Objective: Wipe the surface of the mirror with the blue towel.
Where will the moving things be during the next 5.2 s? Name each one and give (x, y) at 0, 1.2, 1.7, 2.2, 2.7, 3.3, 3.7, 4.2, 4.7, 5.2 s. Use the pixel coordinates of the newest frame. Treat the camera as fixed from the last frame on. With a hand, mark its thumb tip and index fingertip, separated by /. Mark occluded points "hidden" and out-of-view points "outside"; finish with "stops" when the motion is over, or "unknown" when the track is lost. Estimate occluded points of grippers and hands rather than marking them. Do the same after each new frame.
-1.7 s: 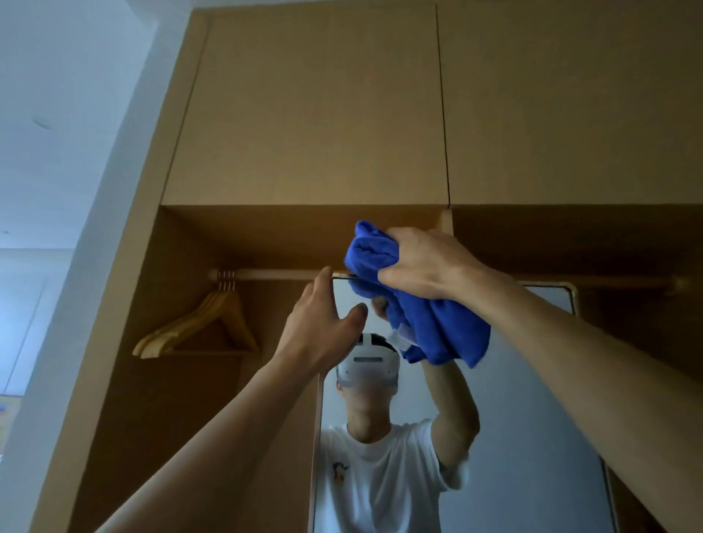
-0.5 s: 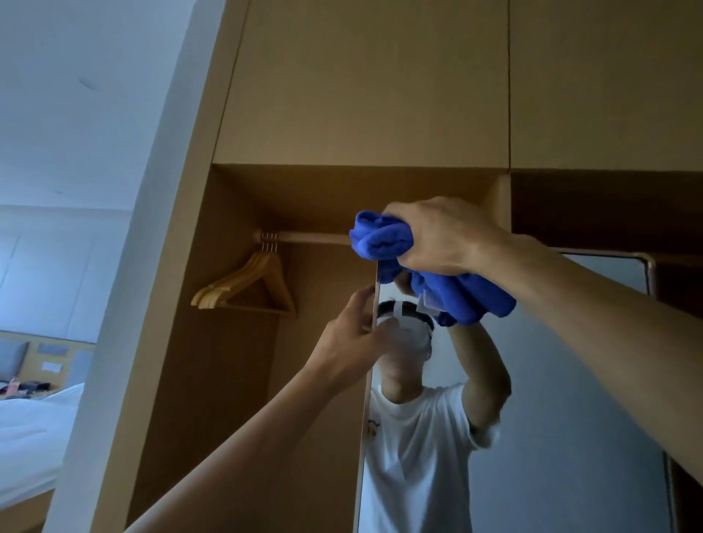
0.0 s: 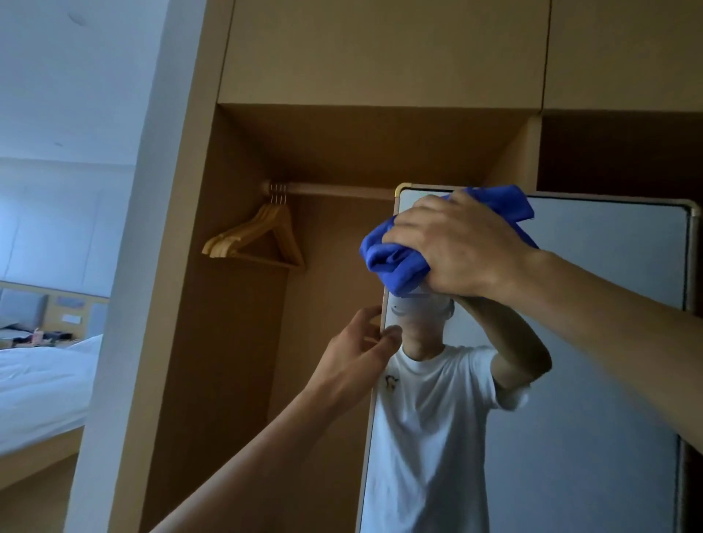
blue towel: (412, 255) (434, 333) (434, 350) (426, 381) (429, 412) (428, 449) (423, 481) outside outside outside
left hand: (399, 326)/(386, 302) (390, 456)/(386, 420) (387, 490)/(383, 455) (387, 521)/(380, 479) outside/(381, 500) outside outside outside outside outside
right hand: (415, 263)/(394, 246) (388, 366)/(375, 362) (384, 390)/(373, 377) (375, 412)/(363, 410) (371, 463)/(362, 452) (364, 501)/(351, 477) (370, 532)/(353, 511) outside outside outside

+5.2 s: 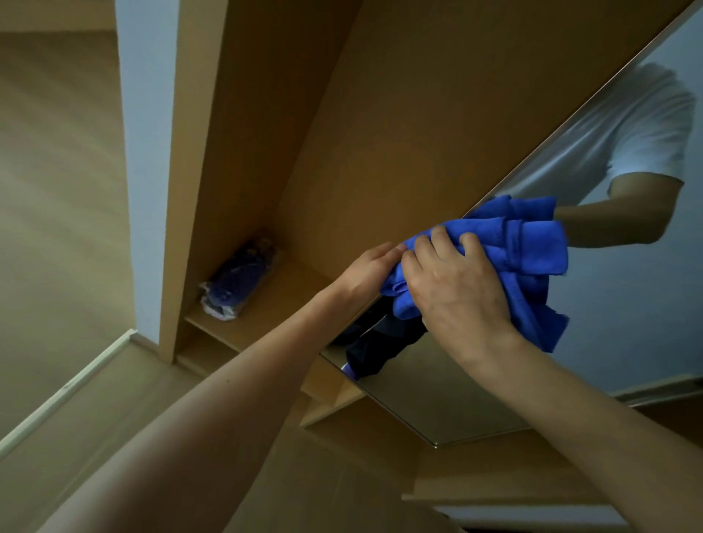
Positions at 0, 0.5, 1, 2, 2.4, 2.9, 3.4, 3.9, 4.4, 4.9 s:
blue towel: (505, 269) (443, 306) (413, 339) (367, 369) (355, 380) (347, 405) (306, 433) (303, 432) (296, 422) (303, 409)
left hand: (402, 249)/(407, 265) (366, 286)/(373, 285) (342, 323)/(354, 325) (319, 334)/(341, 337) (308, 351)/(328, 347) (310, 355)/(323, 351) (305, 366)/(320, 351) (309, 382)/(315, 393) (314, 385)/(305, 360) (315, 367)/(336, 357)
right hand: (423, 282)/(421, 248) (366, 337)/(376, 287) (351, 347)/(353, 323) (314, 373)/(320, 351) (308, 382)/(313, 358) (308, 408)/(308, 388) (312, 417)/(310, 403) (311, 395)/(313, 392) (322, 395)/(306, 394) (326, 380)/(308, 374)

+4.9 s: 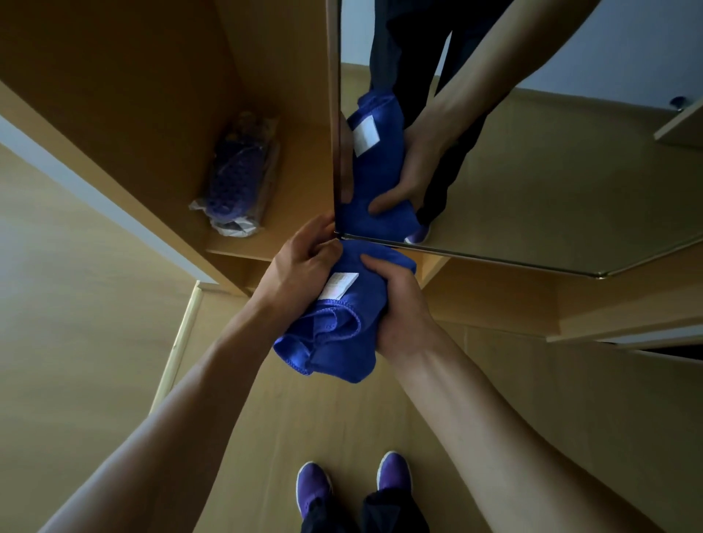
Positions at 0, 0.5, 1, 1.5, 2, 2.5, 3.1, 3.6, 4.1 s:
blue towel: (343, 313) (408, 319) (361, 312) (457, 323) (404, 308) (504, 304) (456, 283) (468, 285) (550, 299)
left hand: (336, 246)/(357, 216) (377, 252)/(348, 202) (364, 249)/(351, 216) (382, 255)/(342, 204) (393, 256)/(338, 206) (404, 255)/(341, 208) (395, 253)/(336, 208) (406, 256)/(337, 208) (415, 250)/(338, 203)
right hand: (360, 260)/(333, 260) (438, 272)/(420, 275) (370, 261)/(366, 265) (484, 277)/(486, 284) (429, 269)/(438, 268) (543, 274)/(542, 277) (489, 265)/(495, 256) (504, 269)/(516, 256) (580, 281)/(595, 264)

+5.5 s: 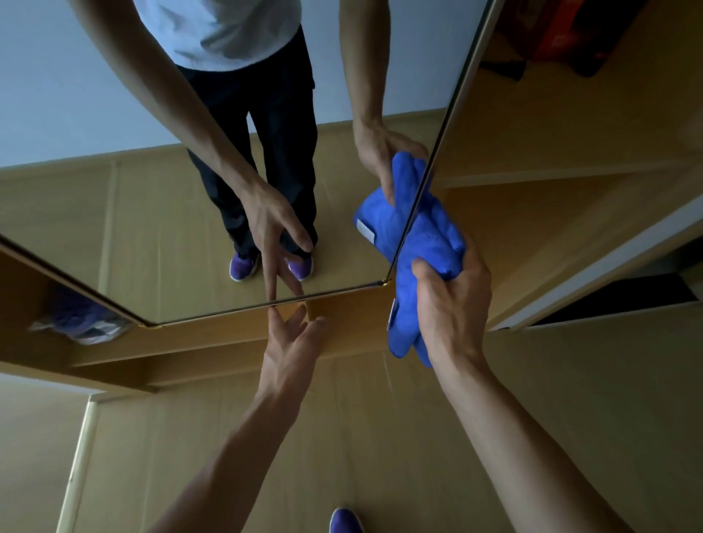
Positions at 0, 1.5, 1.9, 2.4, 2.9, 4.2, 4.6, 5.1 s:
blue towel: (426, 264) (464, 216) outside outside outside hidden hidden hidden
right hand: (423, 263)/(436, 224) (462, 203)/(471, 146) outside outside unknown

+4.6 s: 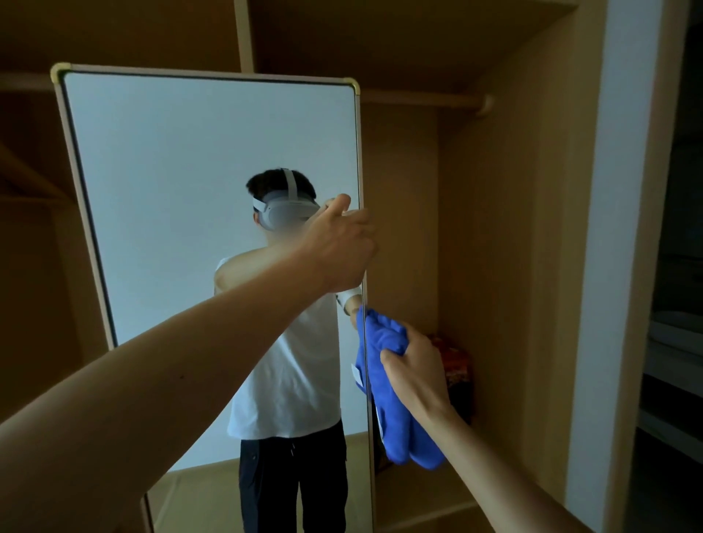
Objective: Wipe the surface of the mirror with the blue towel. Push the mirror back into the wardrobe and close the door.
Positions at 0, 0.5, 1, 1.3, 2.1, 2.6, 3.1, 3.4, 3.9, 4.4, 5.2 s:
blue towel: (395, 390) (398, 342) (398, 288) (404, 280) (392, 196) (398, 213) (394, 138) (408, 108) (373, 86) (256, 68) (150, 97)
left hand: (355, 255)/(356, 259) (357, 202)/(369, 193) (359, 189)/(372, 185) (355, 165)/(377, 140) (329, 113)/(338, 69) (305, 93)/(312, 69) (305, 102)/(310, 68) (221, 87)/(223, 71) (219, 89)/(221, 61) (70, 39)/(73, 23) outside/(25, 39)
right hand: (387, 350)/(374, 327) (394, 301)/(376, 271) (396, 228)/(379, 229) (402, 228)/(389, 233) (385, 132)/(378, 131) (386, 158)/(380, 161) (374, 86)/(360, 60) (365, 80)/(340, 49) (315, 74)/(295, 52) (179, 45)/(181, 53) (62, 111)/(21, 72)

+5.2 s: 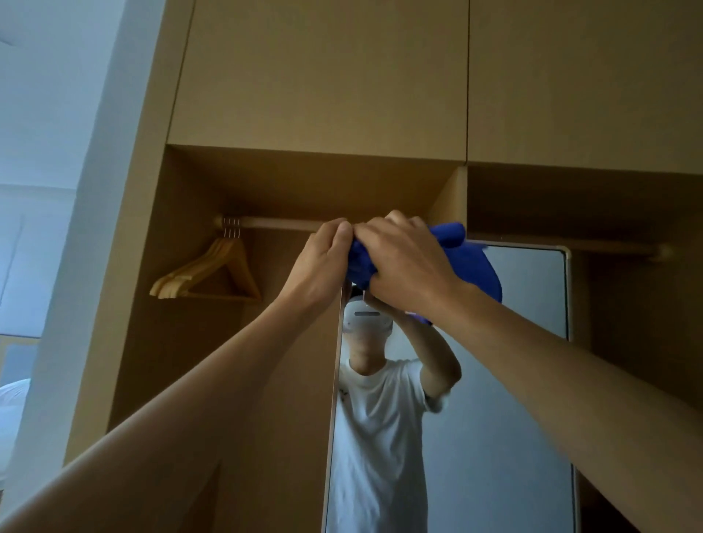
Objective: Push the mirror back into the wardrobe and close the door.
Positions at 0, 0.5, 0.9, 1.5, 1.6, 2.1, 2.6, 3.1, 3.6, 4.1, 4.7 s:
blue towel: (434, 264) (452, 459) outside outside outside outside outside outside outside outside outside
full-length framed mirror: (456, 396) (456, 396) (456, 396) (456, 396) (456, 396) (456, 396) (483, 532) outside (539, 532) (520, 487) (512, 519)
left hand: (342, 220)/(358, 224) (413, 380)/(401, 345) (477, 503)/(457, 474) outside outside outside outside outside outside outside outside
right hand: (370, 270)/(354, 245) (438, 403)/(420, 359) (482, 514)/(476, 464) outside outside outside outside outside outside outside outside

